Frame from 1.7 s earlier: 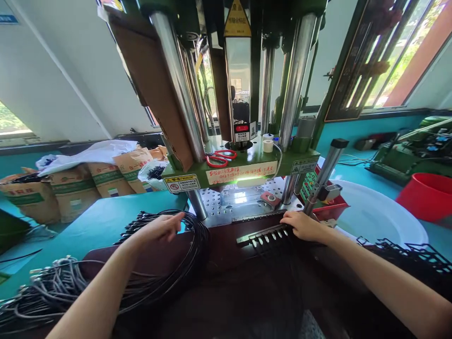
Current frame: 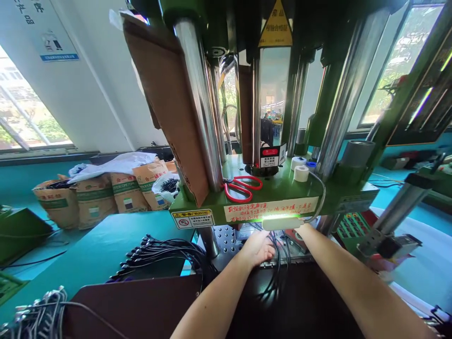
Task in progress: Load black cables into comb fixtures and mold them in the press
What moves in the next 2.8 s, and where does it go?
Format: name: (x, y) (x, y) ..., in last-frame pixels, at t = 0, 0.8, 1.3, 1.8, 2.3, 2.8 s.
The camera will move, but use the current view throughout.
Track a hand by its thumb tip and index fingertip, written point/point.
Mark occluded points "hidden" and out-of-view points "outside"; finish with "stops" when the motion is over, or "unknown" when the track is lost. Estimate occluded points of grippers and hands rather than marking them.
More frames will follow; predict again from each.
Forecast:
black cable bundle: (277, 264) (279, 272) (279, 272) (282, 275) (280, 273) (280, 271)
left hand: (270, 227)/(274, 234) (249, 227)/(250, 224) (254, 227)/(255, 225) (268, 224)/(265, 221) stops

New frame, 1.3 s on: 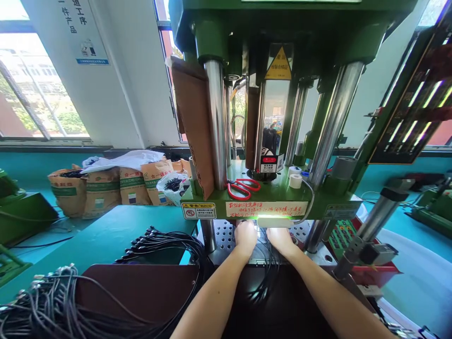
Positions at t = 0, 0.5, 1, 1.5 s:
left hand: (250, 228)/(251, 227) (263, 227)/(261, 224) stops
right hand: (270, 227)/(268, 226) (263, 223)/(260, 220) (261, 220)/(257, 220) (264, 229)/(263, 228)

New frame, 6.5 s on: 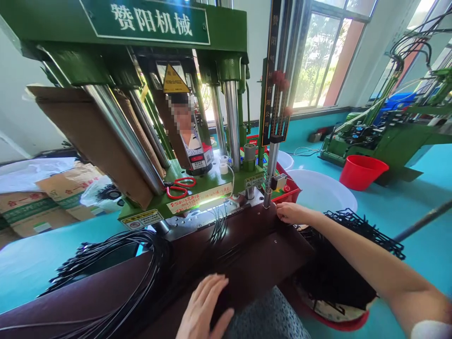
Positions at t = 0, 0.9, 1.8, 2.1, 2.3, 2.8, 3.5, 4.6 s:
black cable bundle: (247, 243) (246, 246) (264, 274) (264, 275) (266, 275) (254, 251) (294, 222) (250, 268)
left hand: (230, 298)/(230, 273) (241, 249)/(243, 245) (269, 289)/(274, 278) (265, 263)/(274, 277) (264, 255)/(274, 264) (257, 234)/(262, 242) (304, 209)/(305, 222) (246, 239)/(251, 250)
right hand: (283, 217)/(280, 221) (271, 252)/(260, 252) (255, 271)/(245, 274) (251, 225)/(236, 230) (244, 238)/(231, 243) (249, 232)/(246, 228) (310, 194)/(309, 196) (244, 210)/(238, 210)

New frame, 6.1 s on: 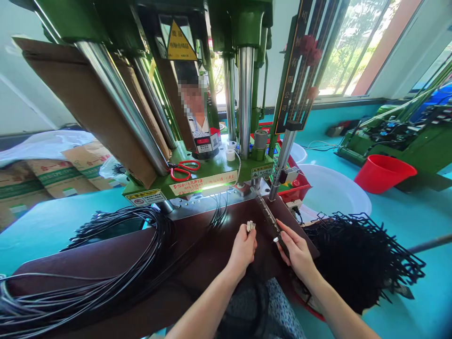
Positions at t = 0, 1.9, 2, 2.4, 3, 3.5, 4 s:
metal comb fixture: (271, 222) (266, 224) (265, 224) (256, 225) stops
left hand: (260, 229)/(258, 235) (242, 217)/(245, 224) unknown
right hand: (281, 231)/(275, 221) (277, 234)/(272, 224) (276, 235)/(270, 224) (271, 240)/(265, 228) (274, 239)/(268, 229) stops

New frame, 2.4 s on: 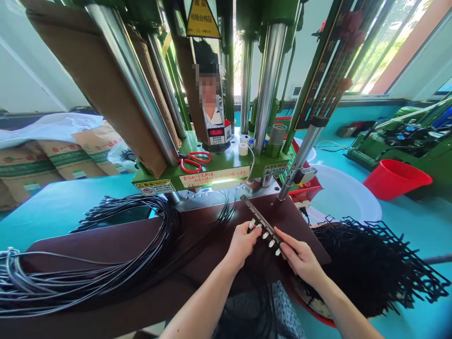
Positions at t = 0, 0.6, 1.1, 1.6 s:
black cable bundle: (258, 264) (258, 258) (257, 259) (257, 254)
left hand: (265, 225)/(258, 233) (253, 219)/(252, 227) (254, 223)/(251, 231) (248, 217)/(246, 229)

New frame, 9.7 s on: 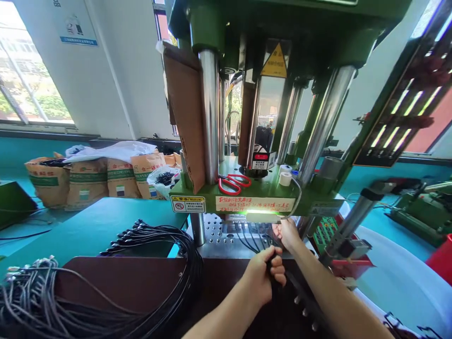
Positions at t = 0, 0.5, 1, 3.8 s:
black cable bundle: (266, 252) (190, 301) (169, 256) hidden
black cable bundle: (286, 315) (286, 315) (286, 315) (258, 256)
metal comb fixture: (307, 299) (307, 299) (307, 299) (250, 218)
metal comb fixture: (258, 222) (278, 249) (291, 264) hidden
left hand: (273, 244)/(278, 248) (195, 293)/(193, 319) (148, 242)/(145, 245) (231, 227)/(234, 219)
right hand: (277, 212)/(272, 219) (310, 246)/(307, 250) (327, 286)/(322, 274) (266, 223)/(263, 224)

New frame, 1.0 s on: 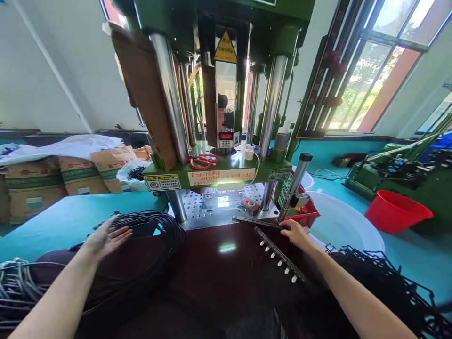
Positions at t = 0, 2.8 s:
black cable bundle: (268, 282) (235, 224)
metal comb fixture: (279, 253) (230, 198)
left hand: (128, 221)/(125, 224) (209, 203)/(213, 197)
right hand: (284, 231)/(281, 224) (240, 196)/(239, 198)

